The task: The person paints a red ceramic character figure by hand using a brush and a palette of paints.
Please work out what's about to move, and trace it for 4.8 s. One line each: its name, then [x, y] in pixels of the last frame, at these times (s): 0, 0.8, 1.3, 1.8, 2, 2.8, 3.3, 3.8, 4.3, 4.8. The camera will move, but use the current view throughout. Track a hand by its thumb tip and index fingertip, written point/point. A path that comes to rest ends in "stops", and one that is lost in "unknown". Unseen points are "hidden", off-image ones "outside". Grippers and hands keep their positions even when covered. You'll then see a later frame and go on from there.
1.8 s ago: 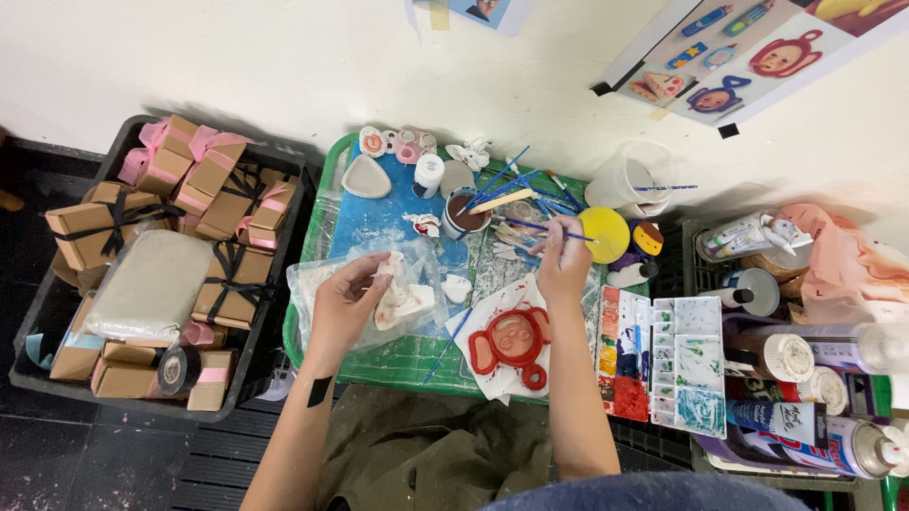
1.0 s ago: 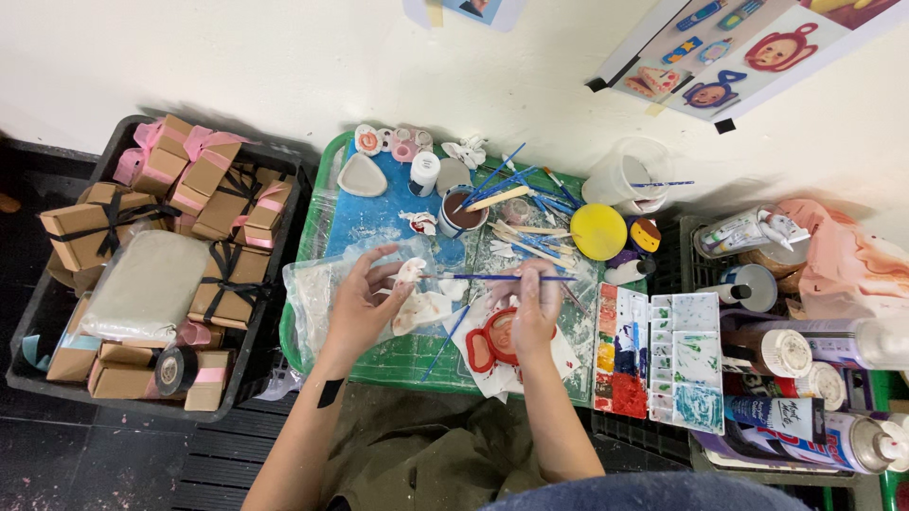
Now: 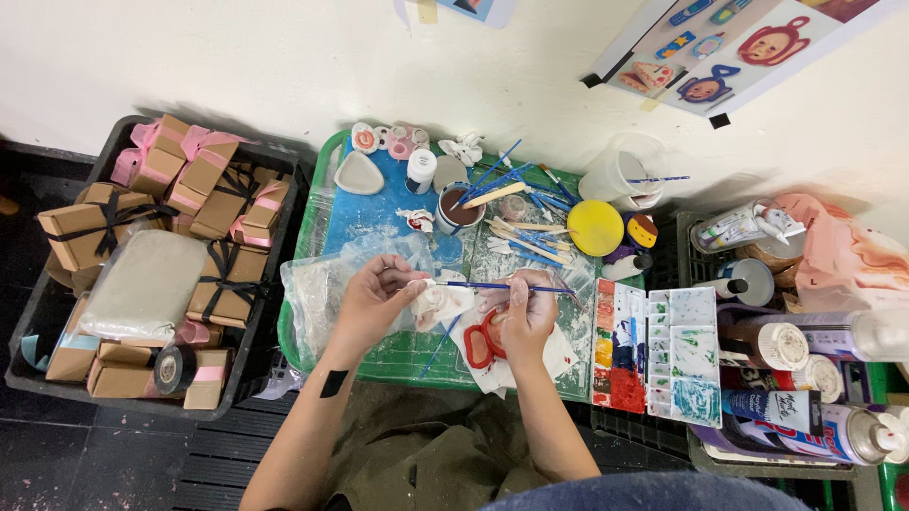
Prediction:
blue-handled paintbrush: [500, 285] [522, 279] [517, 286] [516, 291] [505, 285] [511, 284] [507, 294] [582, 319] [584, 328] [687, 422]
large crumpled paint-stained tissue: [440, 302] [438, 295] [453, 299] [454, 314] [444, 307] [456, 303] [458, 311] [390, 211] [386, 216] [358, 213]
left hand: [419, 284]/[409, 272] [411, 282]/[416, 267] [428, 294]/[438, 274] [430, 291]/[412, 280] [430, 286]/[412, 284] [437, 296]/[439, 271] [439, 298]/[439, 276] [361, 209]/[357, 192] [362, 216]/[359, 209] [385, 244]/[383, 224]
right hand: [520, 280]/[513, 280] [556, 273]/[543, 276] [546, 280]/[537, 279] [542, 283]/[532, 282] [529, 277]/[519, 278] [546, 278]/[534, 278] [537, 288]/[527, 287] [618, 328]/[606, 317] [615, 332]/[602, 326] [702, 433]/[696, 428]

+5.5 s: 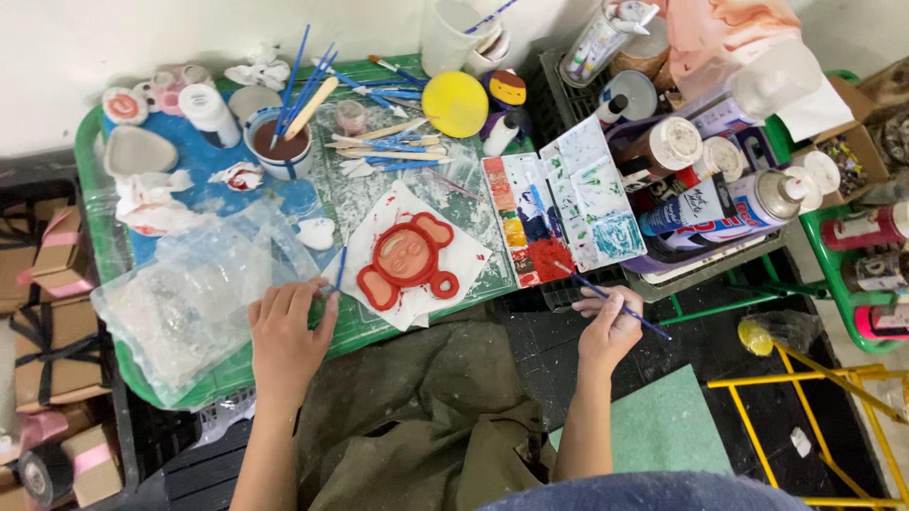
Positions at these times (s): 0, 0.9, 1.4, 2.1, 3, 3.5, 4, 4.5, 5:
blue-handled paintbrush: [612, 301] [617, 296] [503, 307] [468, 310] [456, 275] [442, 278] [454, 281] [449, 281] [439, 276]
right hand: [617, 294]/[607, 290] [616, 284]/[613, 282] [497, 300]/[489, 301] [452, 301]/[445, 300] [436, 272]/[430, 277] [423, 276]/[422, 280] [434, 277]/[428, 281] [425, 276]/[424, 282] [419, 275]/[417, 278]

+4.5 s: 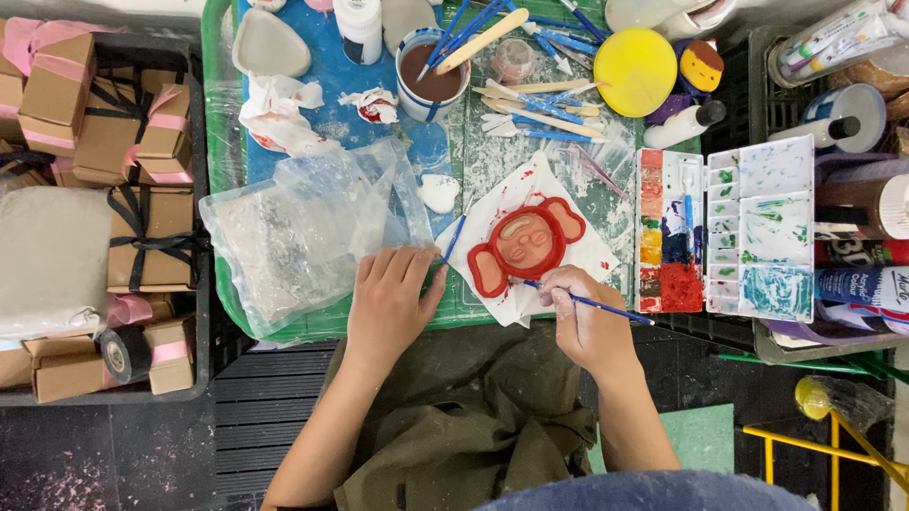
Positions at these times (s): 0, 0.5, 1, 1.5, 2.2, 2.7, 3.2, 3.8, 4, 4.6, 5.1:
blue-handled paintbrush: [579, 299] [573, 294] [575, 295] [574, 288] [566, 283] [569, 286] [561, 284] [576, 287] [579, 290] [565, 292] [561, 287]
right hand: [554, 285]/[547, 289] [550, 284]/[545, 287] [551, 284]/[546, 286] [551, 279]/[545, 281] [543, 274]/[542, 280] [546, 278]/[542, 281] [536, 275]/[536, 276] [553, 279]/[548, 281] [556, 280]/[550, 282] [540, 282]/[539, 282] [538, 281]/[536, 276]

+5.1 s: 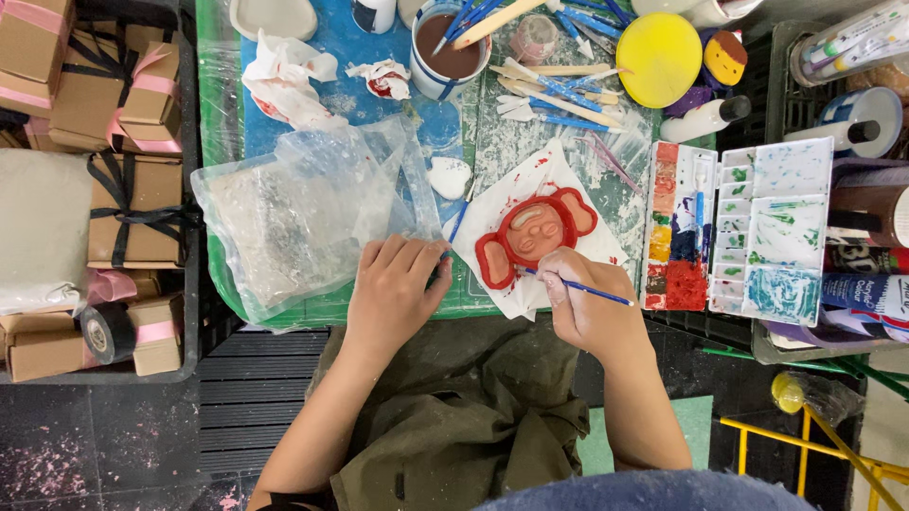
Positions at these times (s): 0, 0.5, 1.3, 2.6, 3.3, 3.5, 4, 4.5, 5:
blue-handled paintbrush: [572, 284] [576, 280] [579, 281] [631, 311] [612, 309] [605, 271] [520, 229] [496, 229] [483, 222]
right hand: [549, 276]/[547, 271] [552, 270]/[548, 274] [554, 268]/[550, 275] [607, 291]/[594, 289] [588, 288]/[581, 288] [572, 260]/[566, 262] [499, 236]/[503, 231] [486, 237]/[491, 228] [476, 235]/[483, 227]

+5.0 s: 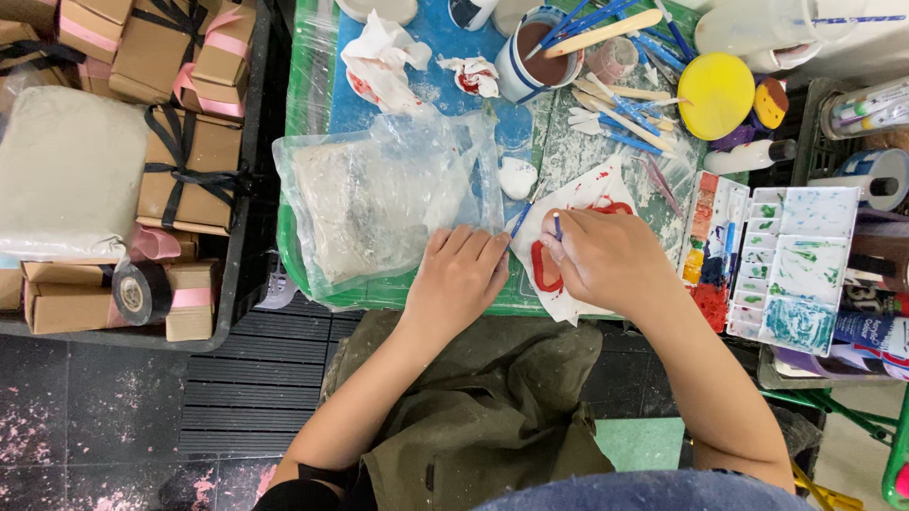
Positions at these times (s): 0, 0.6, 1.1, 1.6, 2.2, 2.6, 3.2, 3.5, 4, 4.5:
blue-handled paintbrush: [558, 231] [579, 226] [685, 337] [628, 362] [661, 363] [669, 363] [664, 391] [630, 395] [616, 398] [621, 402]
left hand: [502, 261]/[503, 237] [503, 258]/[503, 239] [499, 261]/[499, 244] [498, 265]/[502, 253] [501, 268]/[503, 257] [500, 267]/[502, 256] [571, 341]/[579, 319] [565, 348]/[570, 318] stops
right hand: [549, 243]/[557, 236] [561, 241]/[569, 235] [672, 316]/[662, 313] [613, 341]/[611, 340] [653, 352]/[644, 344] [662, 350]/[650, 343] [654, 377]/[644, 364] [628, 374]/[623, 368] [606, 372]/[610, 364] [603, 381]/[612, 371]

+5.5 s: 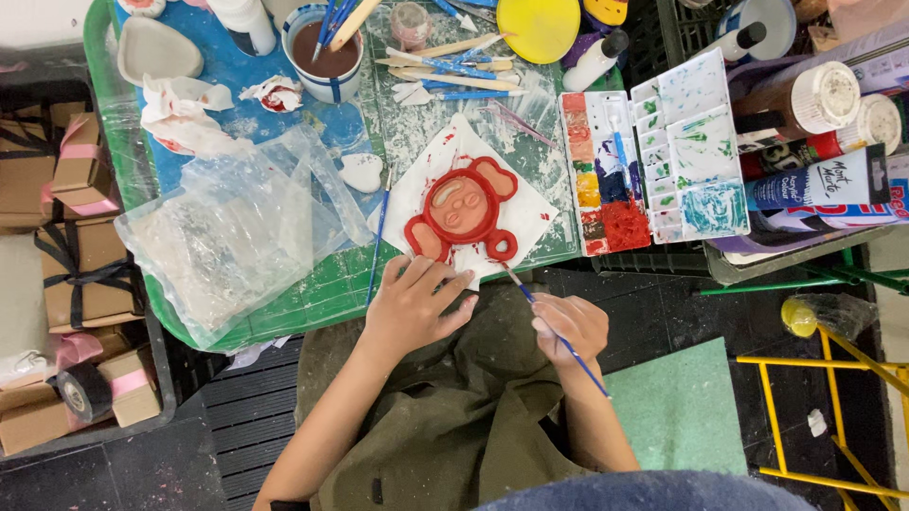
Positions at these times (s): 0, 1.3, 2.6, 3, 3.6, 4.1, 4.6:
blue-handled paintbrush: [555, 331] [536, 327] [518, 327] [523, 327] [540, 343] [712, 265] [707, 268]
right hand: [539, 311]/[541, 303] [507, 307]/[517, 297] [490, 307]/[503, 297] [492, 303]/[504, 294] [502, 326]/[515, 308] [699, 245]/[689, 247] [699, 246]/[691, 246]

